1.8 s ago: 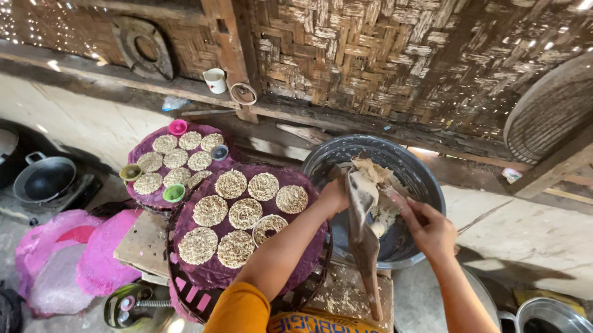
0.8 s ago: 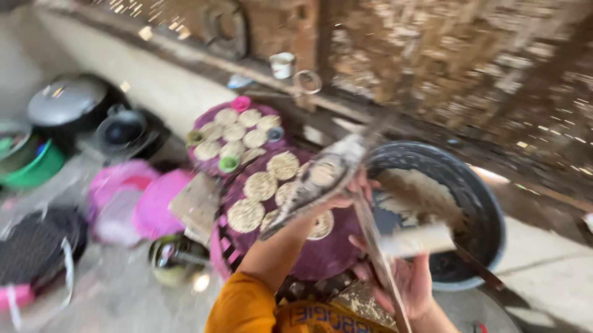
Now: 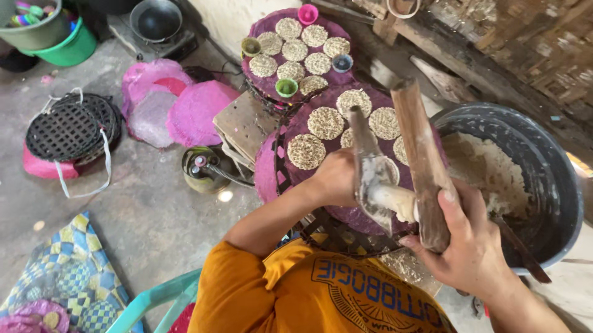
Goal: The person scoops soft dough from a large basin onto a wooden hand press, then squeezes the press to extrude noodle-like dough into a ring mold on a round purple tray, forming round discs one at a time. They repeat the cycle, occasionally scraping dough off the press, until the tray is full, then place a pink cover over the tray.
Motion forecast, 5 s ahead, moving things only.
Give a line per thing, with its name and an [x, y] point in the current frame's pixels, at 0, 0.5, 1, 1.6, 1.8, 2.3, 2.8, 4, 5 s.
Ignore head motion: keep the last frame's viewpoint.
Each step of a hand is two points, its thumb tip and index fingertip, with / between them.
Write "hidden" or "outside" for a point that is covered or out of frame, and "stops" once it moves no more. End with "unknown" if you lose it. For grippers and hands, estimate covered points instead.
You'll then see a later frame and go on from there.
wooden press half with metal barrel: [372, 185] [393, 156] [414, 166] [406, 171] [406, 178] [365, 144] [285, 162] hidden [388, 207]
wooden press half with plunger: [426, 176] [437, 156] [460, 160] [435, 164] [438, 172] [394, 144] [252, 178] [285, 182] [424, 204]
white ring mold: [385, 173] [385, 173] [385, 173] [385, 173] [385, 173] [381, 176] [378, 178] [358, 207] [358, 207]
left hand: [372, 196]/[374, 174] [389, 174]/[389, 163] [377, 45]/[423, 53] [377, 69]/[387, 78] [369, 66]/[399, 71] [373, 162]/[376, 129] [281, 151]/[295, 138] [307, 180]/[309, 160] [345, 102]/[370, 119]
right hand: [411, 238]/[455, 187] [442, 227]/[427, 181] [492, 211]/[433, 189] [462, 204]/[435, 205] [465, 214]/[431, 213] [423, 173]/[406, 164] [398, 174]/[406, 175] [387, 209]/[391, 197] [455, 229]/[419, 239]

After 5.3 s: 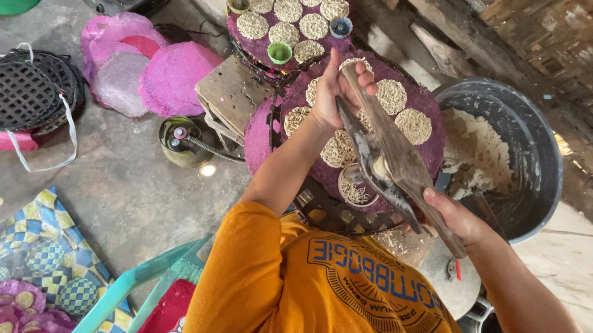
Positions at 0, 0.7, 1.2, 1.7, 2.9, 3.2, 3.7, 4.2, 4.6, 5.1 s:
wooden press half with metal barrel: [375, 168] [371, 182] [379, 181] [335, 147] [375, 178] [409, 159] [353, 162] [287, 167] [292, 163] [374, 160]
wooden press half with plunger: [403, 162] [394, 178] [402, 182] [356, 150] [399, 180] [437, 161] [279, 148] [253, 154] [262, 150] [360, 142]
white ring mold: [358, 185] [358, 185] [358, 185] [358, 185] [358, 185] [358, 185] [354, 186] [379, 182] [405, 165] [410, 164]
left hand: [331, 50]/[356, 73] [330, 70]/[353, 95] [331, 68]/[364, 90] [360, 163]/[358, 141] [328, 70]/[362, 76] [369, 99]/[403, 98] [301, 146]/[305, 131] [275, 140]/[282, 131] [278, 144]/[284, 138] [364, 163]/[351, 147]
right hand: [428, 190]/[402, 200] [417, 212]/[404, 225] [427, 211]/[412, 225] [417, 191]/[373, 180] [423, 215]/[419, 235] [456, 215]/[434, 203] [374, 185]/[382, 186] [396, 178]/[398, 180] [427, 170]/[433, 172] [441, 190]/[419, 177]

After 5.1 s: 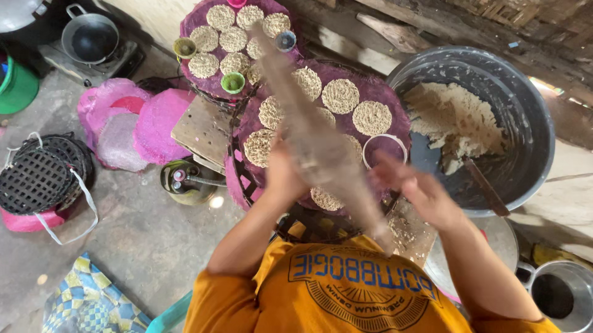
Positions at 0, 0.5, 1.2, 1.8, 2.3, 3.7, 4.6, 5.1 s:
wooden press half with metal barrel: [338, 163] [410, 140] [389, 133] [403, 135] [421, 132] [206, 158] [341, 170] [405, 176]
wooden press half with plunger: [322, 148] [433, 139] [408, 130] [421, 130] [442, 131] [245, 179] [264, 178] [391, 170]
white ring mold: [385, 154] [385, 154] [385, 154] [385, 154] [385, 154] [387, 148] [387, 149] [396, 146]
left hand: [332, 166]/[315, 155] [355, 28]/[403, 29] [340, 22]/[373, 31] [387, 75]/[401, 74] [400, 122]/[391, 148] [271, 179]/[266, 155] [297, 191]/[287, 167] [393, 177]/[391, 166]
right hand: [408, 175]/[390, 165] [469, 165]/[442, 194] [429, 154]/[428, 179] [444, 163]/[435, 179] [460, 166]/[444, 171] [387, 168]/[383, 164] [401, 163]/[386, 153] [403, 169]/[416, 135]

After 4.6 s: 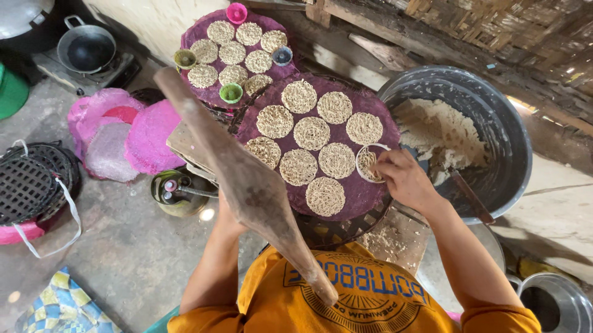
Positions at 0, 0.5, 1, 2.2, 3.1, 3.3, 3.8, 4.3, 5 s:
wooden press half with metal barrel: [328, 183] [390, 189] [394, 167] [283, 159] [283, 175] [279, 181] [277, 194] [296, 189] [424, 185]
wooden press half with plunger: [252, 190] [374, 183] [568, 180] [375, 159] [376, 176] [371, 178] [364, 183] [377, 192] [416, 228]
long wooden spatula: [471, 196] [471, 196] [471, 196] [491, 189] [476, 159] [469, 170] [439, 163] [432, 168] [535, 201]
left hand: [284, 203]/[275, 179] [379, 190]/[377, 179] [398, 182]/[418, 144] [319, 170]/[311, 151] [324, 184]/[314, 170] [320, 189]/[311, 174] [318, 200]/[308, 183] [331, 194]/[326, 177] [418, 197]/[428, 166]
right hand: [387, 177]/[373, 167] [386, 182]/[397, 150] outside [493, 193]/[485, 189] [478, 157]/[474, 160] [462, 157]/[459, 160] [434, 172]/[434, 156] [427, 172]/[425, 165] [564, 210]/[545, 208]

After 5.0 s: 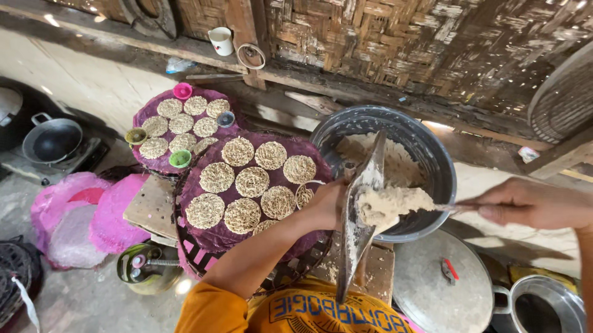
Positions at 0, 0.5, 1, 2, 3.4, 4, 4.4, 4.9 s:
wooden press half with metal barrel: [361, 211] [351, 202] [348, 201] [351, 193] [331, 181] [346, 189] [338, 187] [343, 169]
wooden press half with plunger: [363, 254] [358, 245] [355, 239] [356, 238] [348, 225] [355, 235] [351, 231] [362, 216]
long wooden spatula: [459, 207] [460, 172] [424, 180] [449, 172] [416, 151] [441, 153] [422, 166] [421, 193]
left hand: [358, 223]/[361, 193] [351, 202]/[351, 187] [347, 198]/[346, 183] [345, 193]/[343, 182] [341, 178]/[337, 172] [345, 190]/[340, 177] [346, 182]/[340, 169] [348, 165]/[343, 154]
right hand: [479, 210]/[467, 212] [414, 189]/[393, 173] [445, 179]/[452, 167] [393, 189]/[390, 175] [426, 155]/[440, 143] [393, 170]/[408, 163] [417, 167]/[427, 155] [416, 191]/[425, 184]

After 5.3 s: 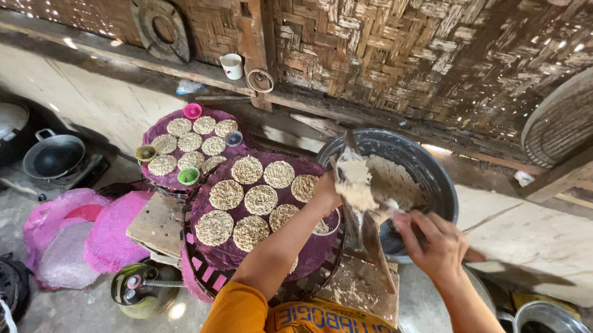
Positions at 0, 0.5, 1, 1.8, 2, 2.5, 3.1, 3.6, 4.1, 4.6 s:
wooden press half with metal barrel: [352, 180] [354, 183] [286, 170] [310, 207] [316, 212] [322, 204] [352, 197] [331, 207] [346, 207] [327, 211]
wooden press half with plunger: [371, 236] [372, 239] [359, 223] [350, 204] [339, 205] [367, 197] [389, 175] [351, 193] [367, 199] [349, 207]
left hand: [355, 186]/[347, 176] [360, 186]/[354, 182] [321, 179]/[326, 168] [312, 222]/[309, 211] [320, 224]/[315, 214] [311, 212]/[330, 168] [323, 125]/[337, 98] [270, 138]/[288, 134] [290, 141]/[306, 139] [278, 145]/[295, 147]
right hand: [402, 222]/[410, 215] [401, 220]/[406, 215] [404, 216]/[371, 212] [344, 255]/[366, 200] [333, 254]/[354, 204] [389, 268]/[353, 235] [432, 225]/[383, 224] [388, 225]/[369, 229] [401, 233]/[393, 242] [381, 248]/[380, 252]

